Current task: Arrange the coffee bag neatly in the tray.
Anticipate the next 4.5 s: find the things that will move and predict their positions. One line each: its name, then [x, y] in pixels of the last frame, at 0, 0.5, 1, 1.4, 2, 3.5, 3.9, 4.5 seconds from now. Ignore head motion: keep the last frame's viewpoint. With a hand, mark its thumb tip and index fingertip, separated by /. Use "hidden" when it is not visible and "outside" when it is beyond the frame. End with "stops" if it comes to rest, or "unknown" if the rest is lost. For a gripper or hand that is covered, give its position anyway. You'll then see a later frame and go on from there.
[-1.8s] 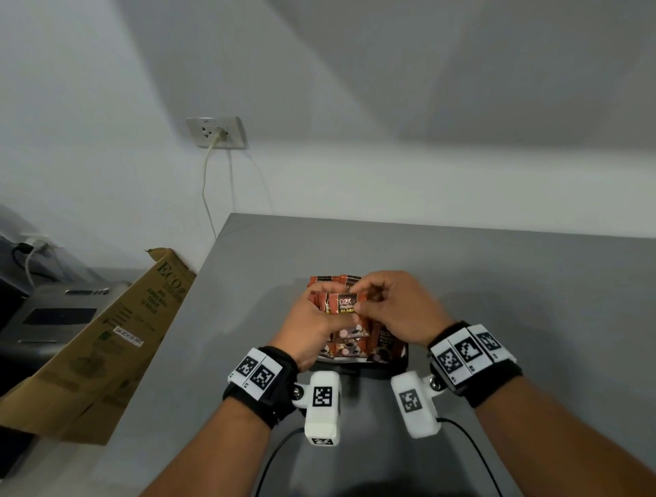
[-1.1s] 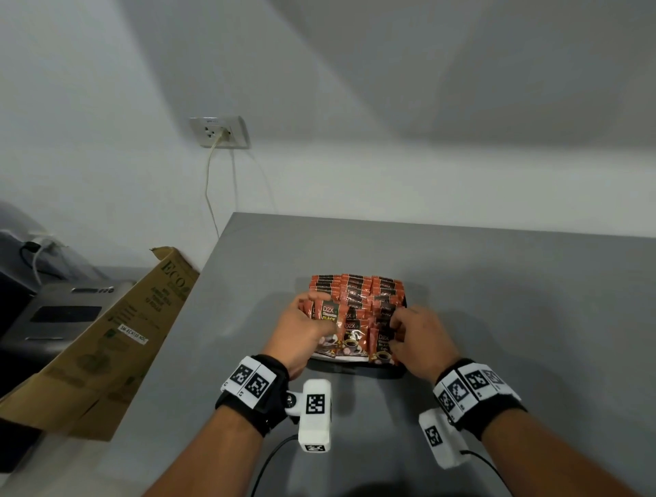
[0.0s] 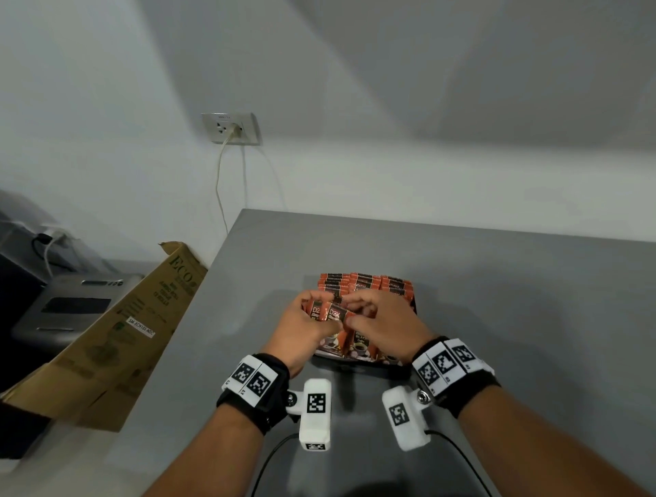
bunch of orange coffee sachets: [325, 314] [304, 310] [302, 309] [289, 316] [307, 315] hidden hidden hidden
orange and black coffee sachet: hidden hidden [337, 320] [326, 334] hidden hidden hidden hidden
orange and black coffee sachet: hidden hidden hidden hidden hidden [387, 318] [393, 342] [391, 343]
left hand: [346, 329]/[332, 300] [314, 310]/[315, 294] [321, 313]/[314, 296] [289, 318]/[289, 298] [326, 331]/[317, 303] [333, 317]/[345, 306] [340, 344]/[350, 312] [342, 349]/[340, 310]
right hand: [349, 318]/[339, 303] [371, 328]/[358, 327] [346, 305]/[338, 299] [343, 319]/[325, 318] [330, 310]/[319, 299] [397, 315]/[390, 305] [393, 349]/[393, 326] [387, 349]/[385, 310]

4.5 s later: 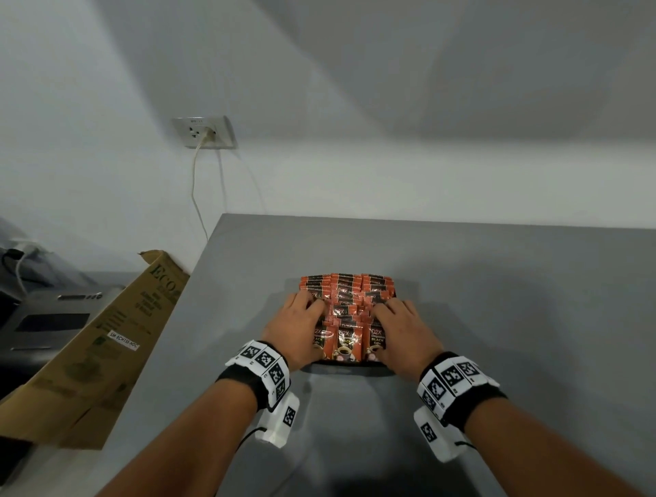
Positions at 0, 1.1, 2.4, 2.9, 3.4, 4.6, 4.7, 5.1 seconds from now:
left hand: [328, 351]/[324, 312] [323, 345]/[330, 323] [330, 330]/[323, 296] [323, 316]/[323, 282] [325, 314]/[324, 282] [336, 312]/[326, 281] stops
right hand: [373, 348]/[369, 309] [370, 338]/[367, 316] [337, 339]/[341, 305] [335, 323]/[340, 289] [333, 315]/[338, 282] [353, 313]/[364, 280] [352, 314]/[364, 281] [346, 318]/[365, 282]

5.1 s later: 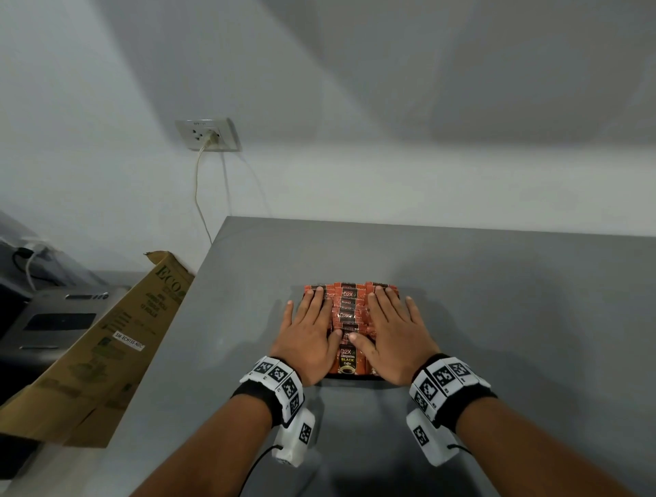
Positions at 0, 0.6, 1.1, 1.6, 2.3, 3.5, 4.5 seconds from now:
left hand: [340, 327]/[329, 293] [339, 360]/[330, 323] [346, 361]/[331, 323] [344, 360]/[330, 323] [334, 374]/[335, 349] [344, 330]/[336, 301] [343, 330]/[336, 297]
right hand: [350, 332]/[371, 292] [360, 364]/[375, 317] [354, 359]/[370, 317] [352, 354]/[368, 313] [375, 388]/[383, 364] [351, 336]/[369, 303] [348, 330]/[366, 296]

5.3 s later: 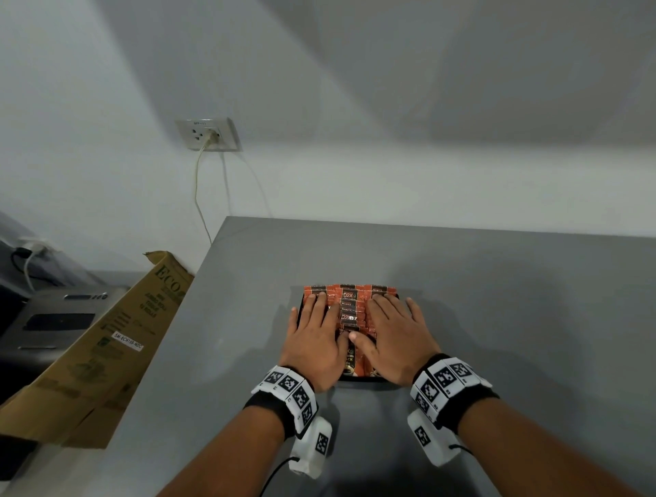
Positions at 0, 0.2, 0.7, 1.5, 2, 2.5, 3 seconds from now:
left hand: [344, 329]/[336, 297] [344, 320]/[335, 289] [338, 317]/[328, 284] [345, 369]/[339, 329] [331, 366]/[336, 348] [332, 363]/[336, 344] [299, 347]/[312, 322]
right hand: [353, 330]/[368, 300] [353, 322]/[370, 290] [359, 323]/[376, 288] [361, 379]/[375, 327] [344, 393]/[346, 349] [360, 388]/[365, 347] [413, 341]/[405, 332]

